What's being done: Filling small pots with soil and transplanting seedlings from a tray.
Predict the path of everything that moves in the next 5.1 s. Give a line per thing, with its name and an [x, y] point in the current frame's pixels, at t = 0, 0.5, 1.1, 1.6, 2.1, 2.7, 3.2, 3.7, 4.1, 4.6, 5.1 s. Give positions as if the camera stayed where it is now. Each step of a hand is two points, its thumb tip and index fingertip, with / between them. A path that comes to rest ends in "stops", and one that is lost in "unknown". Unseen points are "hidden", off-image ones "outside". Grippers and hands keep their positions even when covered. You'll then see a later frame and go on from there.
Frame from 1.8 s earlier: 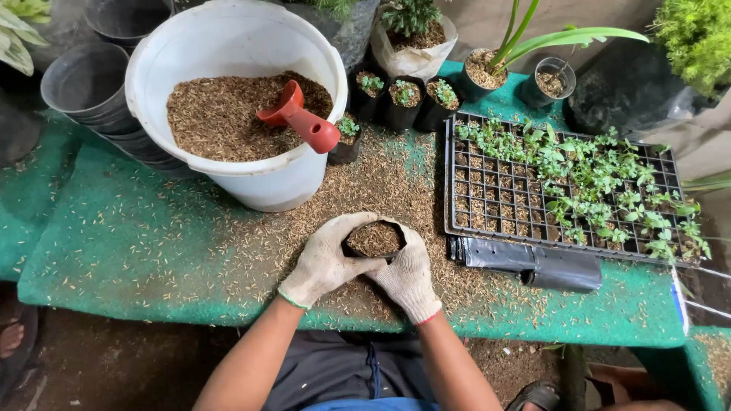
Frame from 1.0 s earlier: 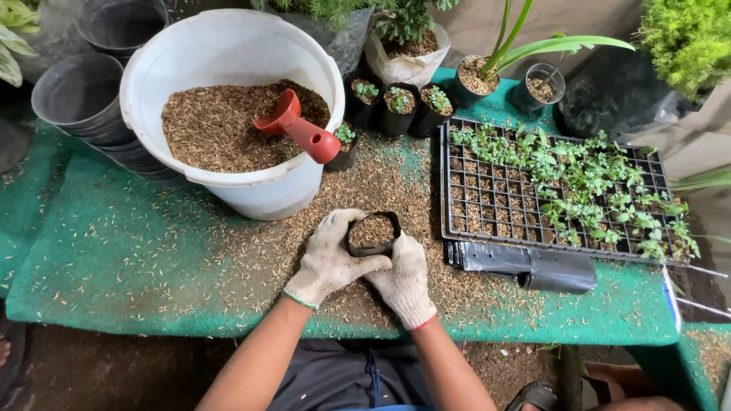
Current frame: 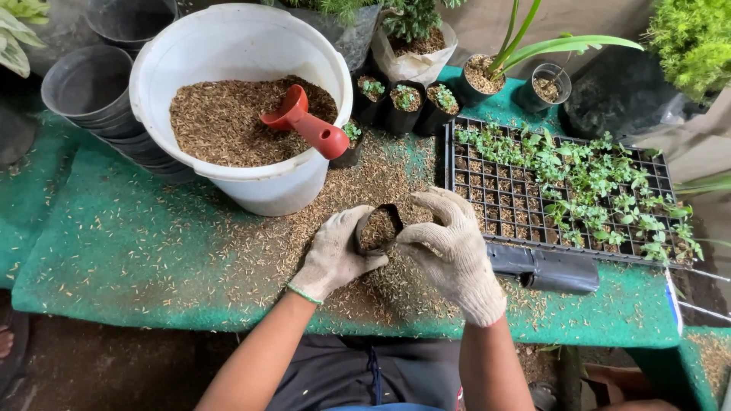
black soil-filled nursery bag: [377, 231] [367, 226] [371, 225] [377, 231] [372, 223] [366, 219] stops
small green seedling: [465, 135] [465, 135] [465, 135] [465, 135] [465, 135] [465, 135] [465, 135] [465, 134] [476, 127] [379, 218] [377, 221]
left hand: [385, 263]/[368, 210] [386, 257]/[365, 213] [380, 246]/[355, 191] [356, 254]/[365, 198] [386, 249]/[368, 189] [385, 246]/[360, 191] [387, 247]/[362, 194] [388, 247]/[364, 194] [386, 247]/[363, 193] [391, 247]/[364, 194] [394, 253]/[369, 187]
right hand: [398, 242]/[401, 237] [380, 243]/[387, 243] [355, 251]/[382, 200] [359, 250]/[391, 201] [376, 244]/[389, 208] [400, 233]/[400, 228] [466, 167]/[510, 136] [464, 139]/[468, 132] [474, 128]/[474, 121] [383, 214]/[378, 207] [373, 223]/[371, 211]

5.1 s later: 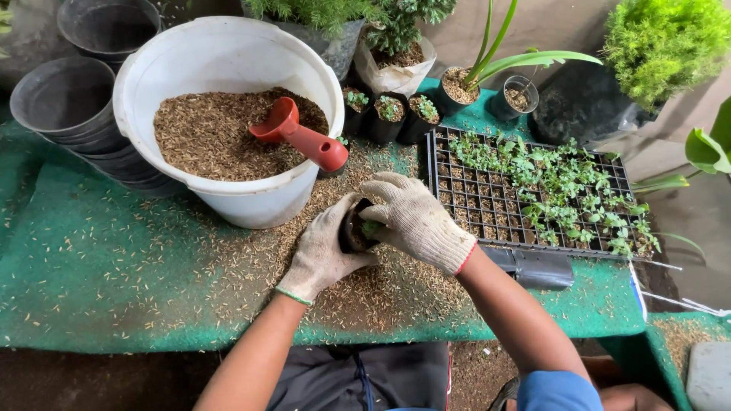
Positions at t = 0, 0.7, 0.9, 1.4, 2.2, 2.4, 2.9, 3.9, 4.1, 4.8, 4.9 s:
red plastic scoop: [295, 132] [295, 132] [295, 132] [295, 132] [295, 132] [295, 132] [295, 132] [326, 128] [321, 119] [276, 99] [258, 114]
left hand: [387, 259]/[359, 195] [363, 251]/[356, 214] [364, 252]/[356, 215] [367, 251]/[352, 213] [379, 251]/[351, 205] [372, 257]/[354, 205] [378, 259]/[354, 209] stops
right hand: [365, 231]/[362, 219] [360, 235]/[364, 221] [369, 231]/[376, 219] [365, 229]/[366, 220] [389, 225]/[387, 194] [372, 255]/[385, 206] [410, 195]/[435, 149] [397, 156]/[390, 122] [361, 158]/[367, 140] [301, 92]/[317, 94] [298, 104]/[306, 106]

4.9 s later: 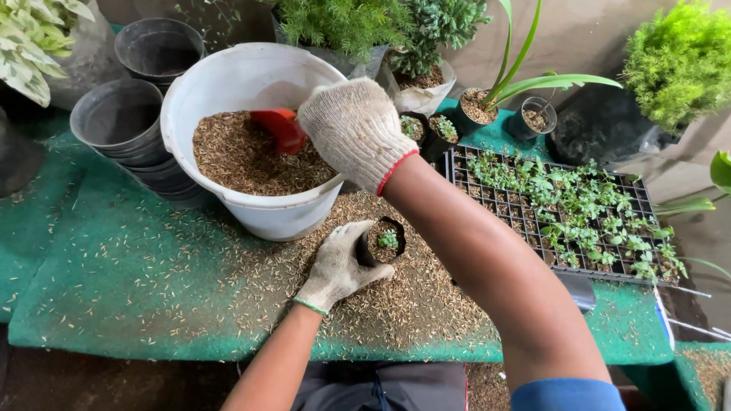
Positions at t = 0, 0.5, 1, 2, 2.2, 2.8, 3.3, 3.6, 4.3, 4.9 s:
red plastic scoop: [286, 129] [275, 153] [309, 127] [482, 218] [480, 247] [448, 252] [453, 252] [470, 245] [455, 250] [454, 251]
left hand: [395, 273]/[374, 223] [395, 271]/[374, 222] [393, 269]/[372, 221] [390, 270]/[372, 219] [394, 271]/[374, 219] [393, 273]/[376, 219] [391, 273]/[376, 218] [380, 274]/[375, 214] [391, 275]/[377, 221] [395, 275]/[377, 219]
right hand: [326, 121]/[333, 123] [278, 167]/[305, 146] [332, 156]/[325, 137] [494, 257]/[497, 224] [491, 281]/[497, 253] [458, 283]/[464, 258] [463, 281]/[467, 259] [479, 279]/[483, 255] [469, 283]/[474, 264] [470, 280]/[474, 260]

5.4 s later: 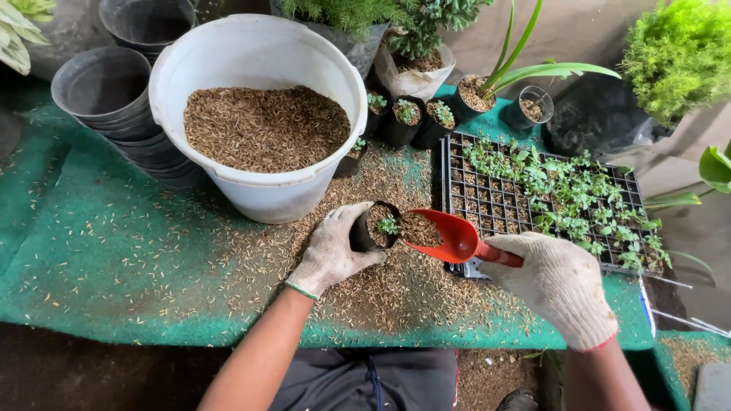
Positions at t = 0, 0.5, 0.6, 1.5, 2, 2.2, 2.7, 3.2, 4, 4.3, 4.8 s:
red plastic scoop: [463, 242] [456, 245] [455, 246] [452, 223] [421, 114] [333, 104] [307, 123] stops
right hand: [478, 267]/[484, 255] [476, 269]/[474, 254] [475, 270]/[473, 255] [480, 239]/[479, 236] [466, 201]/[471, 144] [374, 141]/[399, 110] [340, 154]/[393, 83] [381, 239]/[406, 202] [363, 264]/[392, 214] [365, 262]/[393, 221] [364, 252]/[392, 214]

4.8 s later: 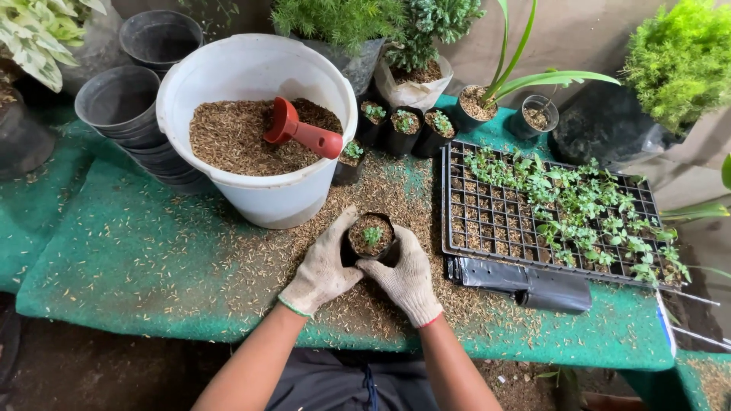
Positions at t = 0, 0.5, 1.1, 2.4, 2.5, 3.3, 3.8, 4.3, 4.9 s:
black soil-filled nursery bag: [369, 240] [369, 234] [370, 236] [383, 150] [384, 150] [379, 144] stops
small green seedling: [371, 235] [373, 230] [373, 231] [385, 140] [386, 141] [379, 135] stops
left hand: [361, 269]/[354, 201] [361, 263]/[355, 208] [357, 261]/[345, 218] [377, 266]/[358, 213] [378, 267]/[359, 212] [382, 265]/[360, 214] [382, 266]/[360, 215] [378, 269]/[364, 220] [380, 266]/[365, 225]
right hand: [357, 257]/[386, 220] [359, 257]/[381, 233] [345, 259]/[380, 215] [375, 172]/[402, 156] [375, 172]/[398, 157] [371, 168]/[392, 148] [374, 168]/[389, 160] [376, 166]/[387, 155] [373, 178]/[387, 154]

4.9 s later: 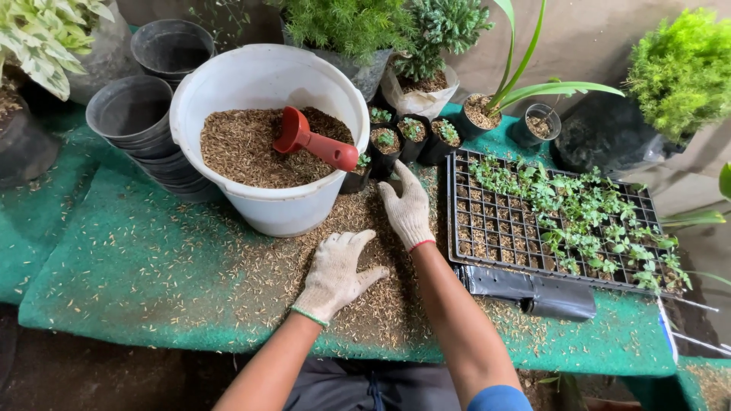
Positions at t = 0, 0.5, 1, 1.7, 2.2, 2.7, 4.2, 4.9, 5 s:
flat empty black nursery bag: hidden hidden hidden hidden [503, 279] [497, 278] [386, 240] [404, 254] [405, 256]
left hand: [389, 272]/[374, 231] [380, 261]/[376, 241] [393, 265]/[360, 282] [419, 281]/[409, 259] [484, 291]/[461, 285] [474, 263]/[460, 272] [365, 204]/[369, 213] [375, 217]/[378, 215] [385, 219]/[382, 228]
right hand: [380, 183]/[394, 159] [405, 280]/[406, 259] [428, 313]/[447, 301] [504, 328]/[473, 321] [511, 332]/[487, 318] [495, 312]/[492, 304] [416, 306]/[429, 268] [439, 268]/[416, 248] [427, 277]/[410, 272]

